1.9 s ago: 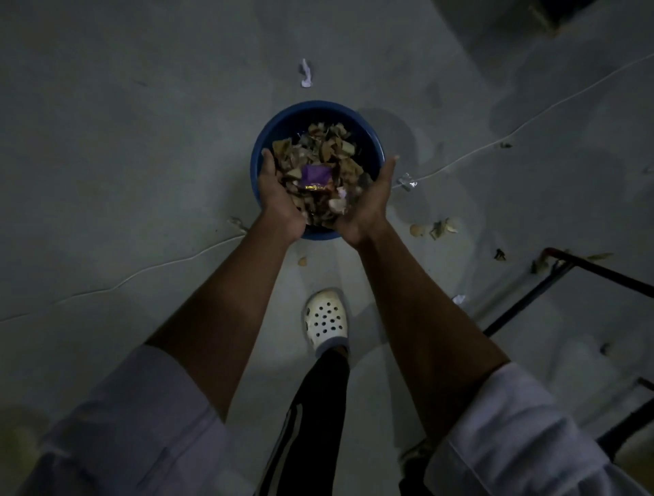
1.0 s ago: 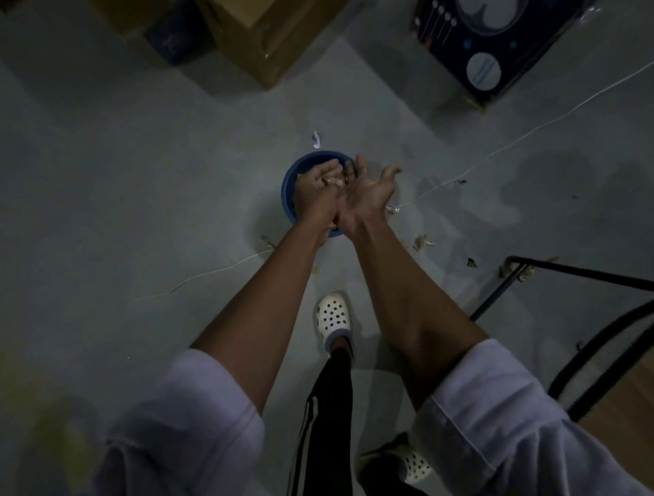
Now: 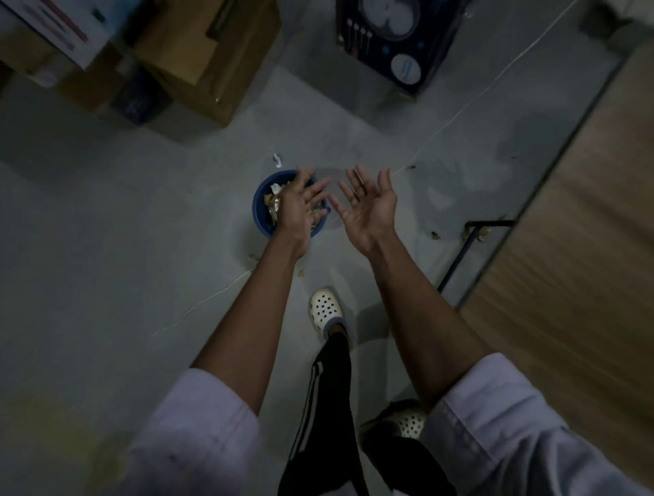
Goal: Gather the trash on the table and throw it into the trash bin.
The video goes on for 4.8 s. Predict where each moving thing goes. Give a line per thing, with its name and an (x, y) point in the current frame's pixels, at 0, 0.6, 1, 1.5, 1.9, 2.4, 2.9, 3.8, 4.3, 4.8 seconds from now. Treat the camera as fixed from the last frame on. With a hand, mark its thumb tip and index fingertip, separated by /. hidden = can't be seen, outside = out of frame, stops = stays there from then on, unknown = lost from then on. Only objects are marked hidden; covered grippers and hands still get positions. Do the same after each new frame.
small white paper scrap: hidden outside outside outside outside outside (426, 279) hidden hidden hidden
left hand: (303, 170)/(319, 174) outside outside outside outside outside (391, 285)/(400, 292) (652, 351)/(639, 350) outside outside
right hand: (385, 167)/(356, 169) outside outside outside outside outside (433, 279)/(430, 281) outside outside outside

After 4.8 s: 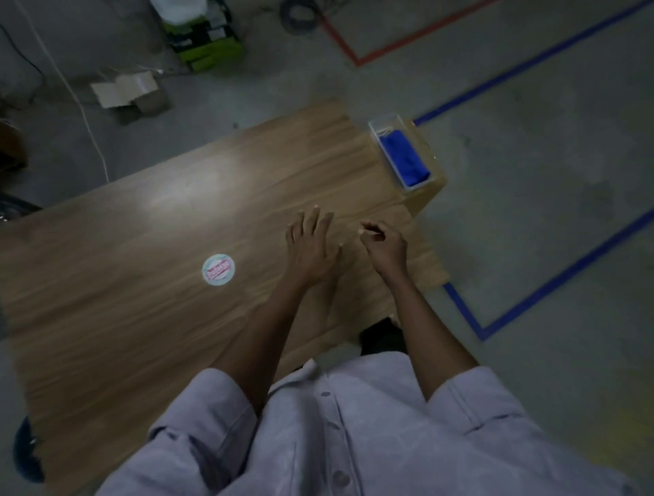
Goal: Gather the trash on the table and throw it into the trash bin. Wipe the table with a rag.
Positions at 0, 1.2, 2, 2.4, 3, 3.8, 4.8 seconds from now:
blue folded rag: (405, 157) (400, 149) (375, 198) (365, 275) (383, 296) (411, 256) (408, 248)
left hand: (339, 244)/(328, 215) (405, 191)/(389, 174) (359, 198)/(368, 199) (354, 258)/(360, 257) (371, 275)/(393, 283) (382, 275)/(375, 280) (350, 272)/(330, 256)
right hand: (361, 232)/(362, 226) (406, 167)/(412, 166) (381, 230)/(372, 218) (356, 265)/(358, 258) (386, 306)/(374, 280) (407, 252)/(417, 228) (382, 244)/(386, 219)

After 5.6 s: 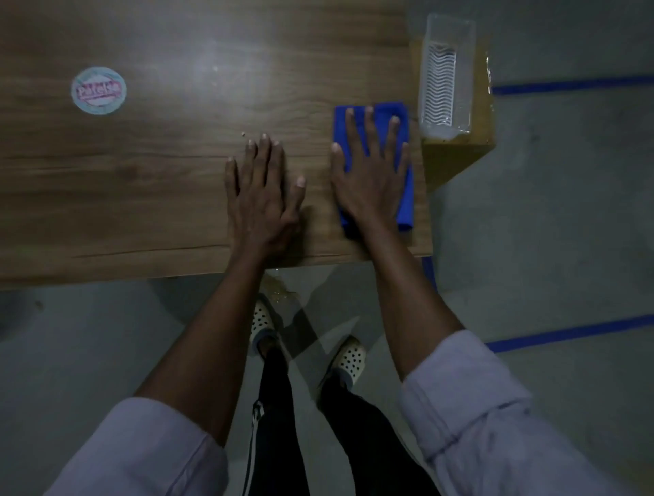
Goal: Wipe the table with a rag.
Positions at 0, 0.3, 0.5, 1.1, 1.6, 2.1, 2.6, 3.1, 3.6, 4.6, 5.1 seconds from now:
blue folded rag: (373, 167) (326, 201) (388, 209) (323, 187) (337, 131) (382, 144) (325, 122) (324, 100) (368, 100) (319, 36) (360, 25)
left hand: (296, 180)/(270, 141) (301, 178)/(270, 138) (307, 183)/(279, 142) (292, 177)/(270, 146) (287, 166)/(265, 127) (279, 91)/(267, 54) (273, 83)/(266, 56) (276, 80)/(262, 51) (282, 79)/(262, 46) (268, 8)/outside (273, 8)/outside
right hand: (340, 149)/(360, 113) (288, 210)/(290, 162) (354, 197)/(373, 160) (289, 188)/(293, 147) (300, 115)/(318, 80) (347, 125)/(368, 93) (288, 114)/(295, 78) (285, 92)/(289, 52) (331, 79)/(347, 44) (281, 17)/outside (323, 1)/outside

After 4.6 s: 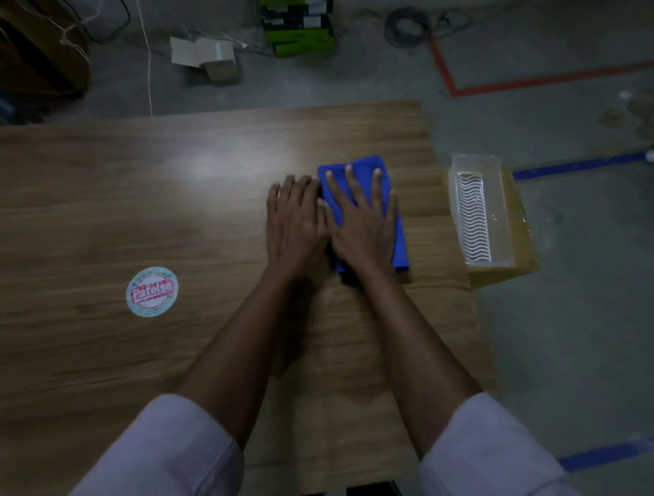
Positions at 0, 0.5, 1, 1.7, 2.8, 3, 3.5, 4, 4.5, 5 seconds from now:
blue folded rag: (363, 215) (400, 198) (382, 219) (371, 220) (410, 174) (351, 171) (392, 144) (389, 168) (335, 132) (388, 167)
left hand: (316, 201)/(311, 186) (319, 197)/(303, 165) (312, 195)/(304, 168) (314, 197)/(307, 168) (309, 195)/(303, 164) (306, 194)/(292, 162) (309, 195)/(295, 162) (309, 194)/(284, 163) stops
right hand: (327, 204)/(336, 174) (365, 183)/(381, 155) (345, 211)/(356, 178) (335, 210)/(347, 178) (377, 159)/(389, 134) (320, 163)/(321, 135) (362, 128)/(371, 106) (358, 159)/(364, 134) (305, 122)/(310, 96) (357, 156)/(366, 130)

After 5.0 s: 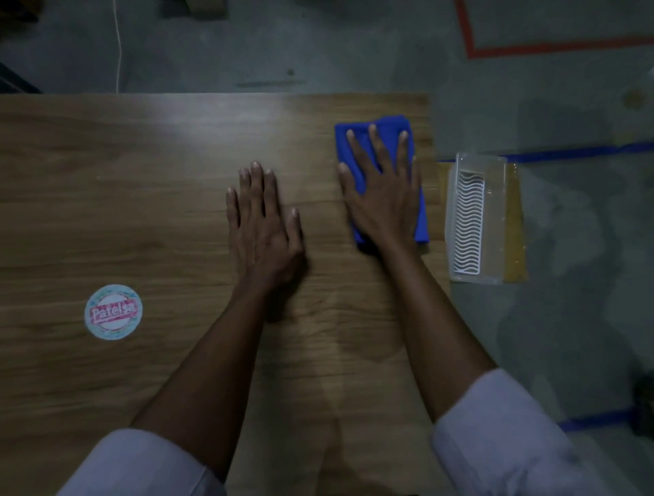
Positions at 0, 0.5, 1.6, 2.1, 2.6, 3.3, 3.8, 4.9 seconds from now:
blue folded rag: (381, 181) (358, 209) (319, 139) (380, 175) (384, 252) (401, 274) (322, 316) (354, 354)
left hand: (290, 209)/(263, 171) (285, 225)/(261, 172) (283, 219)/(257, 170) (282, 222)/(253, 168) (281, 225)/(261, 178) (269, 270)/(265, 232) (258, 307)/(246, 267) (252, 406)/(236, 363)
right hand: (347, 166)/(361, 133) (319, 203)/(328, 165) (282, 131)/(291, 97) (343, 162)/(353, 130) (344, 245)/(348, 207) (363, 266)/(366, 231) (277, 323)/(278, 281) (315, 344)/(333, 304)

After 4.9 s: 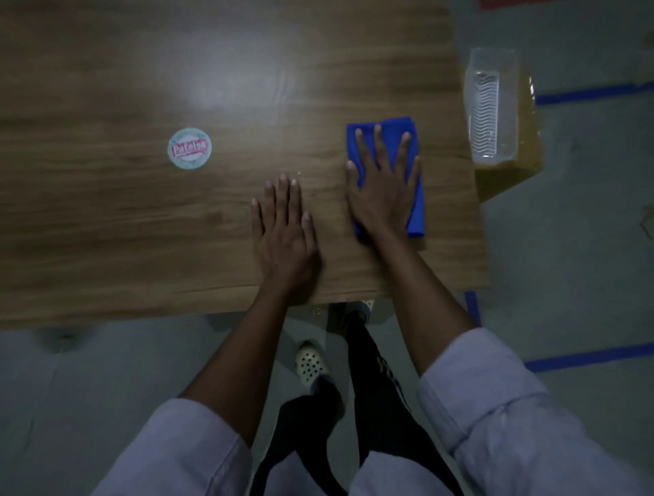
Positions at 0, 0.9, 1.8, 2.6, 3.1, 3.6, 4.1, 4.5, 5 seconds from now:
blue folded rag: (385, 178) (346, 231) (455, 253) (446, 163) (434, 126) (429, 83) (380, 66) (414, 11) (381, 36)
left hand: (303, 215)/(289, 182) (306, 223)/(287, 190) (307, 224)/(291, 191) (326, 139)/(317, 100) (330, 110)/(322, 75) (334, 60)/(315, 43) (330, 58)/(313, 28) (329, 58)/(311, 25) (331, 58)/(312, 30)
right hand: (353, 166)/(367, 135) (314, 220)/(324, 187) (425, 234)/(443, 205) (418, 141)/(438, 114) (407, 109)/(418, 81) (402, 67)/(410, 39) (353, 54)/(355, 28) outside (351, 50)/(340, 20)

